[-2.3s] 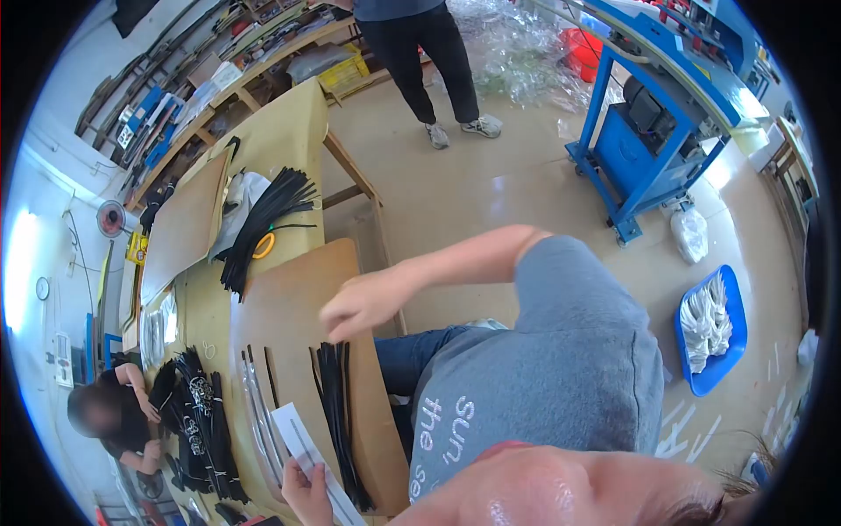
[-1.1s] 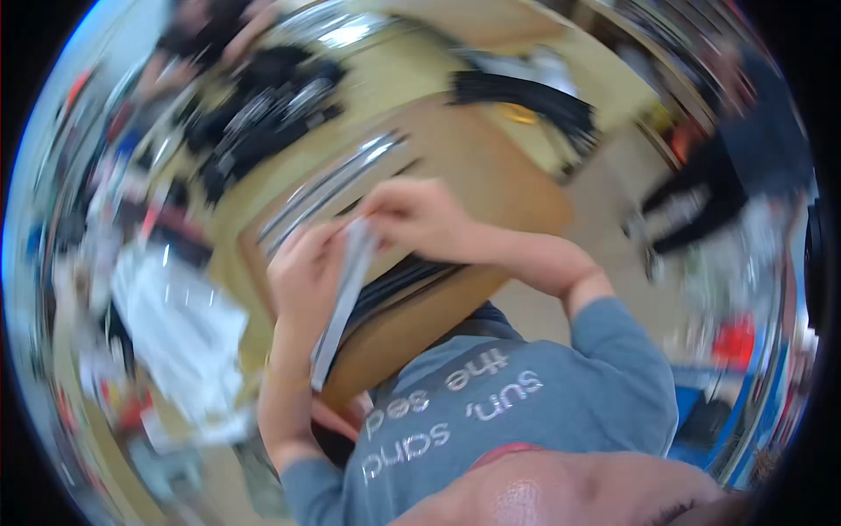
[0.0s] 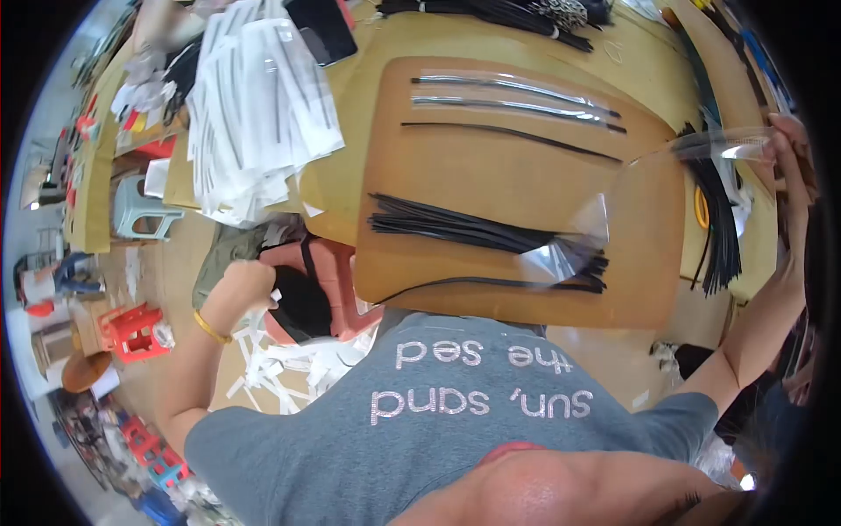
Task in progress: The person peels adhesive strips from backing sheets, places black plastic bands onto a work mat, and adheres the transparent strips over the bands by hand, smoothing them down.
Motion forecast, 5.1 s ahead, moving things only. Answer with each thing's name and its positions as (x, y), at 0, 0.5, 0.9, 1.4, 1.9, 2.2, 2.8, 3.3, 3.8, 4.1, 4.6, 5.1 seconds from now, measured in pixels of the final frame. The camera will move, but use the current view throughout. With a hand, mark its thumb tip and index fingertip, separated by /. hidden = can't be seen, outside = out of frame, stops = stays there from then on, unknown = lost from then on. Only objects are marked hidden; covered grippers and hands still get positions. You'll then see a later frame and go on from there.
transparent adhesive strip with dotted line: (628, 178) (617, 130) (588, 123) (638, 180) (652, 200) (640, 218) (662, 184) (666, 240) (671, 230) (673, 252) (657, 190) (646, 217)
left hand: (272, 295)/(262, 283) (559, 202)/(565, 112) (488, 182)/(495, 158) (345, 13)/(273, 14) (348, 12)/(275, 16) (312, 50)/(296, 18) (264, 47)/(283, 13) (294, 72)/(328, 49) (302, 60)/(331, 38) (305, 55)/(336, 34) (314, 54)/(337, 35) (313, 60)/(339, 42)
right hand: (774, 134)/(768, 114) (715, 43)/(717, 47) (747, 56)/(746, 56) (772, 149)/(768, 125) (783, 171)/(780, 149) (788, 179)/(785, 157) (791, 196)/(791, 177) (792, 203)/(793, 182) stops

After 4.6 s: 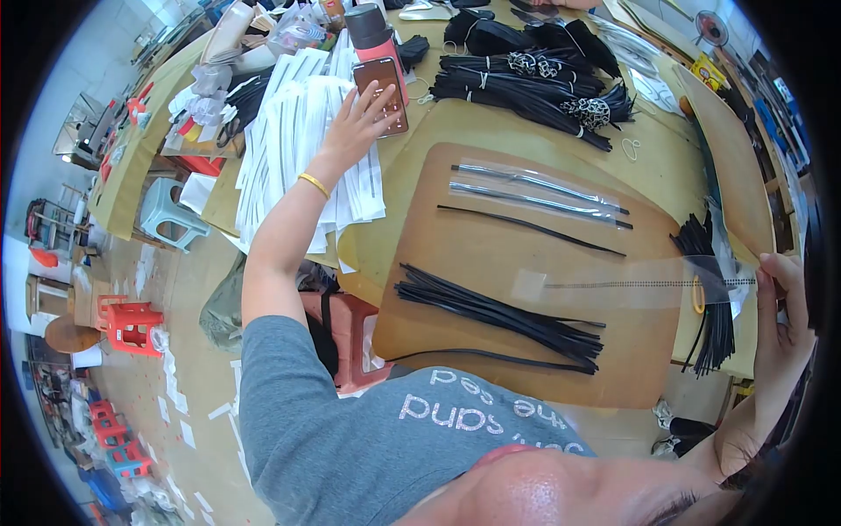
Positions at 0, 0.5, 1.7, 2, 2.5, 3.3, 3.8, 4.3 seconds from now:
transparent adhesive strip with dotted line: (641, 283) (629, 305) (654, 316) (632, 323) (634, 374) (659, 361) (675, 328) (698, 314)
left hand: (372, 125)/(395, 112) (370, 130)/(395, 119) (356, 126)/(369, 106) (394, 200)/(399, 183) outside outside (437, 523)/outside outside/(483, 511)
right hand: (767, 274)/(767, 260) (766, 275)/(767, 259) (769, 297)/(771, 278) (768, 279)/(770, 264) (783, 340)/(787, 331) (791, 344)/(795, 319) (775, 328)/(779, 321) (775, 328)/(780, 305)

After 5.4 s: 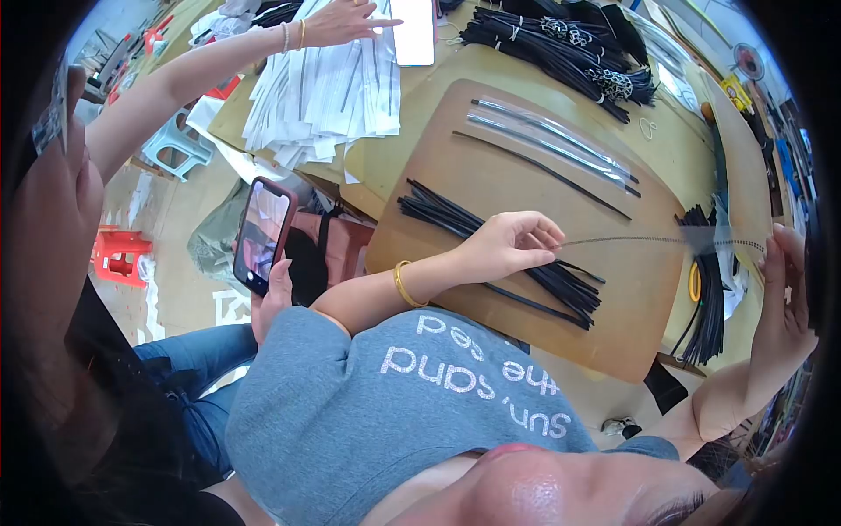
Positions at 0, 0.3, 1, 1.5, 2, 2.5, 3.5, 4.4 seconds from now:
transparent adhesive strip with dotted line: (657, 238) (661, 251) (612, 209) (577, 183) (566, 172) (551, 177) (547, 200) (545, 196)
left hand: (550, 258)/(558, 239) (544, 246)/(547, 238) (496, 179)/(499, 163) (474, 148)/(475, 137) (473, 133)/(472, 129) (471, 134)/(466, 132) (467, 160)/(459, 159) (468, 152)/(462, 149)
right hand: (775, 251)/(777, 228) (783, 265)/(787, 242) (733, 256)/(737, 245) (681, 230)/(681, 220) (657, 218)/(655, 211) (636, 216)/(638, 214) (625, 227)/(628, 225) (626, 231)/(628, 229)

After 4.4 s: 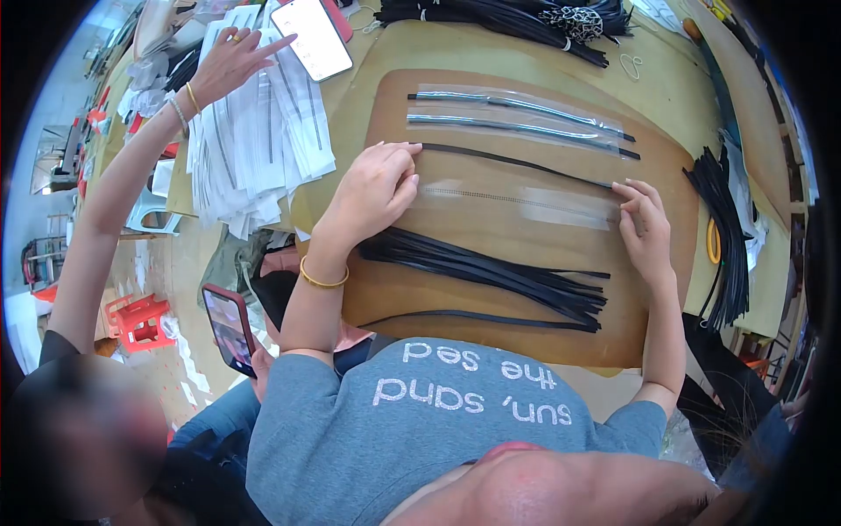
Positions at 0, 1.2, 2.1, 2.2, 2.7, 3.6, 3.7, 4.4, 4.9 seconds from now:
right hand: (627, 213)/(629, 212) (628, 200)/(628, 199) (625, 205)/(627, 202) (624, 207)/(626, 203) (624, 208)/(626, 204) (628, 203)/(630, 199) (629, 202)/(631, 199) stops

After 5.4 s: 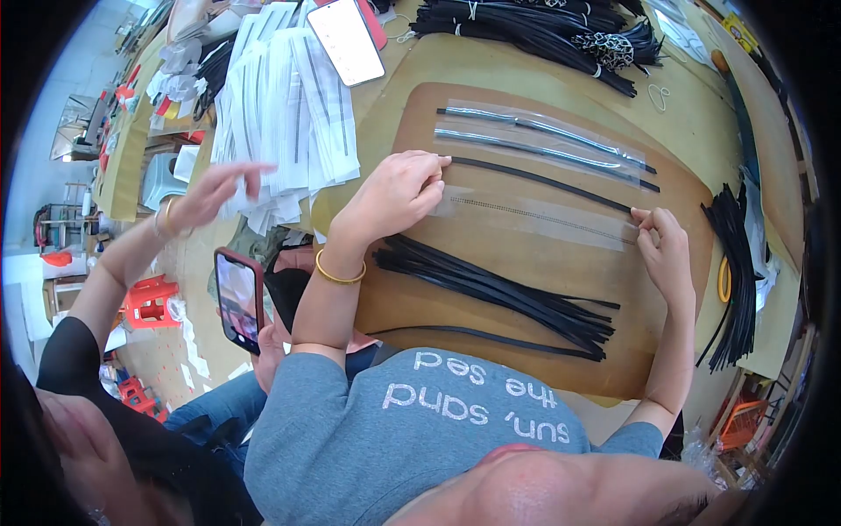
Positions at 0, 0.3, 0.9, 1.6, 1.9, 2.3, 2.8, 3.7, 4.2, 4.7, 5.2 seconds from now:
transparent adhesive strip with dotted line: (544, 217) (544, 217) (543, 216) (551, 217) (555, 209) (553, 175) (549, 175) (543, 172) (520, 168) (545, 175) (548, 169)
black plastic band: (544, 178) (544, 178) (543, 179) (564, 183) (566, 175) (545, 172) stops
left hand: (435, 179)/(423, 183) (435, 179)/(424, 183) (438, 179)/(428, 182) (441, 180)/(434, 181) (441, 176)/(435, 178) (440, 141)/(432, 151) (436, 141)/(430, 148) (441, 142)/(430, 146) stops
right hand: (646, 230)/(649, 229) (646, 229)/(649, 229) (647, 229)/(651, 228) (647, 231)/(649, 229) (648, 218)/(651, 216) (643, 193)/(642, 190) (637, 189)/(637, 188) (633, 193)/(632, 170) (615, 203)/(583, 175) (520, 219)/(509, 167) (514, 225)/(503, 171)

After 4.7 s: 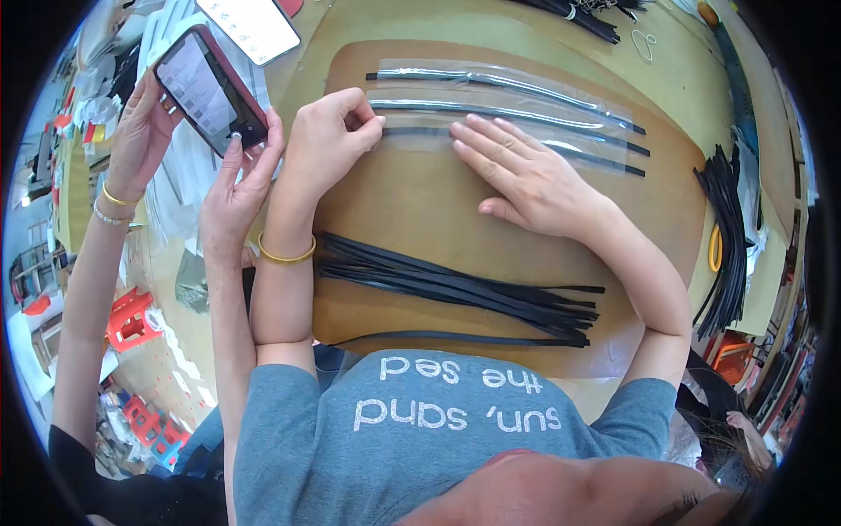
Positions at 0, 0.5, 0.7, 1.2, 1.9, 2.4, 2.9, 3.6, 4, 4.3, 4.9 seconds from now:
black plastic band: hidden hidden hidden hidden hidden (473, 275) (492, 214) (517, 178) (502, 249) stops
adhesive strip on white backing: hidden hidden hidden hidden hidden hidden hidden (164, 163) (303, 355) (387, 375) (387, 385)
left hand: (379, 118)/(363, 124) (379, 121)/(365, 120) (379, 117)/(371, 109) (404, 134)/(399, 129) (367, 136)/(367, 125) (412, 234)/(411, 217) (306, 158)/(299, 154) (167, 132)/(164, 142) (278, 372)/(254, 358) (328, 416)/(304, 396) (371, 349)/(389, 329)
right hand: (481, 204)/(463, 140) (475, 210)/(455, 145) (482, 193)/(456, 144) (538, 150)/(537, 138) (654, 190)/(658, 175) (529, 299)/(528, 296) (552, 215)/(555, 213) (558, 202)/(547, 177) (462, 219)/(446, 166) (468, 236)/(429, 217) (498, 339)/(486, 330)

